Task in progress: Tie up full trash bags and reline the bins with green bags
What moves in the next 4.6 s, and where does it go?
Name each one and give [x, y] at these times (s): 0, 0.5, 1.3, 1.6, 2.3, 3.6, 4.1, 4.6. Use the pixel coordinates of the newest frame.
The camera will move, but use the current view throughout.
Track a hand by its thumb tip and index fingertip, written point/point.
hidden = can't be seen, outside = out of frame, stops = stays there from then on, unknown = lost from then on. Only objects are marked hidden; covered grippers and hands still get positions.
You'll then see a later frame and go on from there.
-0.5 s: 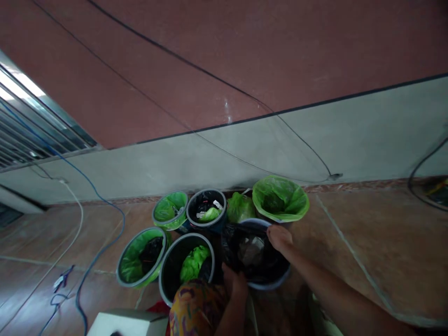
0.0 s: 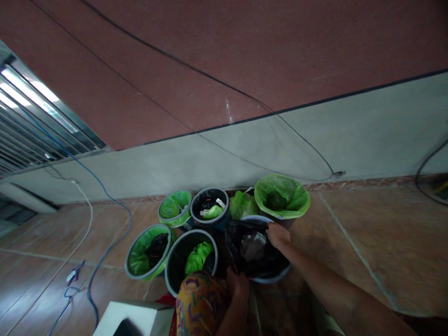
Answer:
right hand: [269, 229]/[268, 229] [269, 213]/[266, 215] [260, 212]/[256, 211] [247, 218]/[247, 221] [254, 198]/[254, 202] [251, 218]/[253, 221] [260, 217]/[251, 215] [253, 223]/[246, 224]

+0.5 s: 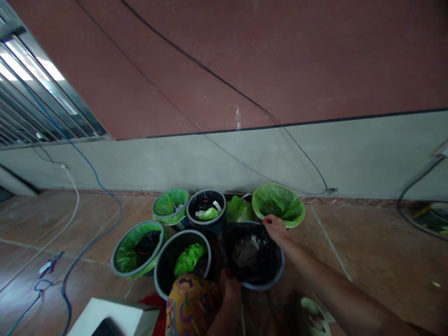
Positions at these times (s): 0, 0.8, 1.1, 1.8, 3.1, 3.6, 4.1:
left hand: [237, 273]/[237, 266] [243, 226]/[247, 219] [250, 212]/[250, 202] [257, 233]/[259, 232] [251, 224]/[253, 230] [248, 231]/[252, 226] [246, 227]/[249, 228]
right hand: [267, 222]/[263, 224] [260, 220]/[256, 218] [248, 224]/[247, 227] [256, 206]/[255, 209] [250, 225]/[251, 228] [258, 225]/[249, 222] [250, 230]/[243, 231]

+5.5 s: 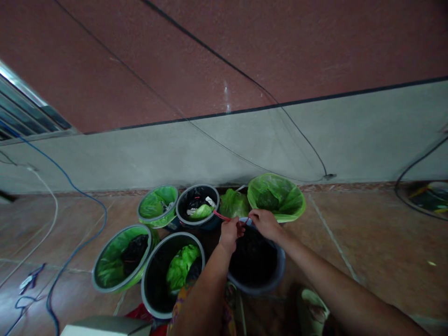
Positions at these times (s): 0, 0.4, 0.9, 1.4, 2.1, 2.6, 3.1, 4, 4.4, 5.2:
left hand: [240, 217]/[241, 225] [248, 224]/[249, 228] [238, 221]/[242, 227] [236, 221]/[240, 224] [243, 221]/[246, 224] [244, 228]/[244, 226] [243, 227]/[247, 228] [239, 231]/[243, 234] [248, 253]/[250, 246] [240, 233]/[244, 234]
right hand: [252, 216]/[247, 220] [245, 216]/[241, 217] [245, 230]/[243, 225] [248, 231]/[246, 233] [250, 224]/[245, 226] [250, 227]/[247, 230] [250, 226]/[244, 228] [254, 225]/[253, 229] [258, 244]/[248, 234] [246, 241]/[244, 241]

